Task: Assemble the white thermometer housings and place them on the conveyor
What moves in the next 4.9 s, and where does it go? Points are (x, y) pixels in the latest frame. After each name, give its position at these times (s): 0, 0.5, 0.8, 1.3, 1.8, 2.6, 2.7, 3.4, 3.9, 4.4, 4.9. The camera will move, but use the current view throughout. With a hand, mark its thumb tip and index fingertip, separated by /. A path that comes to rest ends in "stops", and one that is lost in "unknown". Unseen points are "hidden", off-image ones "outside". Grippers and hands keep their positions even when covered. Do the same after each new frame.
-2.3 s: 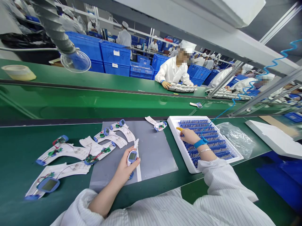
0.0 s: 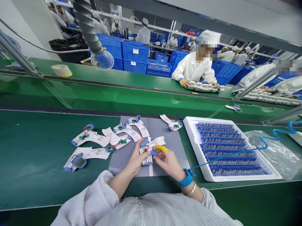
white thermometer housing with blue display: (150, 148) (149, 148) (147, 149) (146, 150) (144, 151) (145, 150) (145, 151) (186, 106) stops
white thermometer housing with blue display: (172, 123) (172, 123) (172, 123) (172, 123) (172, 123) (172, 123) (172, 123) (172, 122) (151, 151) (149, 161) (151, 152)
left hand: (151, 151)/(144, 139) (152, 153)/(146, 141) (152, 153)/(146, 141) (150, 153)/(145, 141) (152, 153)/(145, 142) (152, 154)/(146, 143) (152, 154)/(147, 144) (147, 146)/(146, 145) (155, 159)/(151, 143) (153, 160)/(156, 150) (157, 164)/(156, 148)
right hand: (155, 157)/(153, 150) (155, 155)/(153, 146) (155, 156)/(151, 150) (154, 155)/(152, 151) (154, 156)/(152, 152) (164, 144)/(163, 137) (164, 142)/(160, 140) (172, 129)/(168, 125) (155, 158)/(152, 150) (162, 156)/(155, 146) (157, 153)/(157, 153)

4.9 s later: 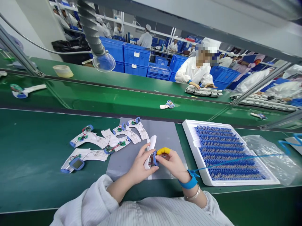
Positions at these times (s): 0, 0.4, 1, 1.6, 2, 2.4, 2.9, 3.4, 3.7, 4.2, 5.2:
left hand: (156, 167)/(155, 151) (156, 168)/(156, 152) (154, 165)/(155, 152) (156, 167)/(156, 153) (157, 165)/(155, 150) (158, 170)/(155, 150) (158, 168)/(153, 151) (158, 170)/(157, 155) (158, 171)/(157, 156) (152, 156)/(151, 148) unknown
right hand: (156, 156)/(156, 156) (157, 158)/(157, 158) (159, 158)/(158, 161) (161, 159)/(161, 162) (160, 157)/(160, 161) (158, 157)/(154, 156) (154, 159)/(154, 160) (155, 164)/(154, 163) (155, 164)/(153, 162) (161, 159)/(159, 157) (203, 147)/(202, 146)

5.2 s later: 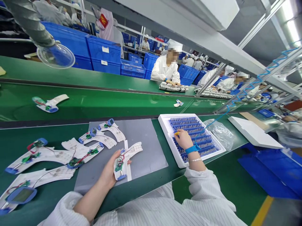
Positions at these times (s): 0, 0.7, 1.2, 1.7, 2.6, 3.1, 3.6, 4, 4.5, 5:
white thermometer housing with blue display: hidden (122, 157) (129, 154) (128, 157) (121, 155) (118, 155) (117, 154) (115, 153) (157, 104) (157, 104)
white thermometer housing with blue display: (50, 104) (50, 104) (50, 104) (50, 104) (50, 104) (50, 104) (50, 104) (50, 104) (50, 104) (117, 99)
small blue plastic trigger: hidden hidden (136, 167) (134, 166) (133, 158) (132, 155) (130, 156) (129, 156) hidden hidden
right hand: (175, 135)/(175, 135) (175, 135)/(174, 135) (138, 161)/(134, 164) (136, 159)/(133, 161) (132, 162)/(134, 152) (132, 160)/(132, 154) (129, 161)/(133, 158) (139, 144)/(137, 140) (139, 115)/(137, 113) (126, 110)/(126, 108)

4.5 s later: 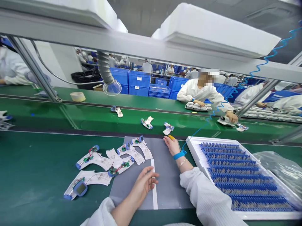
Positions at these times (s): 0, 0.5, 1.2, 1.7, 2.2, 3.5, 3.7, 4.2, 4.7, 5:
white thermometer housing with blue display: (147, 123) (153, 123) (146, 165) (147, 192) (160, 178) (153, 176) stops
left hand: (153, 170)/(153, 169) (153, 168)/(155, 169) (150, 177)/(148, 160) (156, 194)/(160, 179) (158, 189)/(156, 172) (159, 191)/(158, 173) (158, 190)/(157, 173) (159, 190)/(158, 174) (162, 195)/(156, 172) (160, 191)/(156, 171)
right hand: (166, 137)/(164, 134) (153, 130)/(154, 128) (154, 182)/(152, 167) (163, 189)/(154, 184) (160, 181)/(158, 177) (160, 180)/(159, 178) (162, 181)/(158, 178) (164, 181)/(162, 185) (161, 179)/(158, 178) (157, 182)/(156, 183)

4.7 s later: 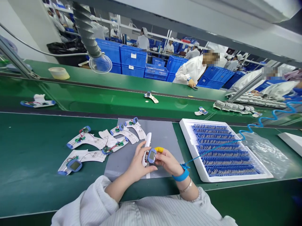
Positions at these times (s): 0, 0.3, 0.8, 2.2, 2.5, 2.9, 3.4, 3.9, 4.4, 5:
white thermometer housing with blue display: (148, 152) (146, 152) (147, 149) hidden (145, 135) (146, 144) (146, 147) (142, 149) (136, 145) (137, 147)
white thermometer housing with blue display: (151, 97) (151, 97) (151, 97) (167, 93) (162, 105) (152, 134) stops
small blue plastic trigger: hidden hidden hidden hidden hidden hidden hidden (153, 155) (149, 151) (148, 150)
left hand: (155, 167)/(150, 149) (154, 164)/(150, 148) (152, 159)/(150, 146) unknown
right hand: (155, 155)/(152, 154) (151, 157)/(150, 158) (151, 155)/(150, 158) (169, 101)/(171, 100) (166, 115)/(169, 113) (181, 127)/(185, 129) (188, 119)/(188, 120) (151, 151)/(150, 153) (147, 156)/(148, 144) (149, 154)/(148, 149)

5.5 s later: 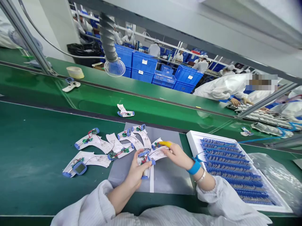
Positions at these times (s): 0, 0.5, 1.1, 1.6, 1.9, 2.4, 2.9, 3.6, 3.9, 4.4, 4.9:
white thermometer housing with blue display: (149, 158) (184, 128) stops
white thermometer housing with blue display: (125, 112) (125, 112) (134, 109) (141, 156) (143, 162) (140, 185) (140, 184) (142, 186) (141, 187) (141, 185) (146, 181)
left hand: (152, 160)/(143, 150) (151, 158)/(150, 157) (145, 154)/(141, 149) (145, 167)/(147, 149) (148, 168)/(149, 150) (152, 173)/(157, 162) (151, 171)/(157, 164) (151, 172)/(158, 166) (151, 171)/(159, 164) (149, 167)/(158, 163) (156, 179)/(159, 162)
right hand: (162, 150)/(158, 146) (156, 127)/(154, 127) (136, 117)/(137, 118) (153, 168)/(149, 156) (157, 169)/(152, 158) (158, 177)/(153, 164) (157, 175)/(153, 166) (159, 169)/(157, 169) (158, 164)/(155, 160) (159, 172)/(160, 166) (158, 176)/(154, 173)

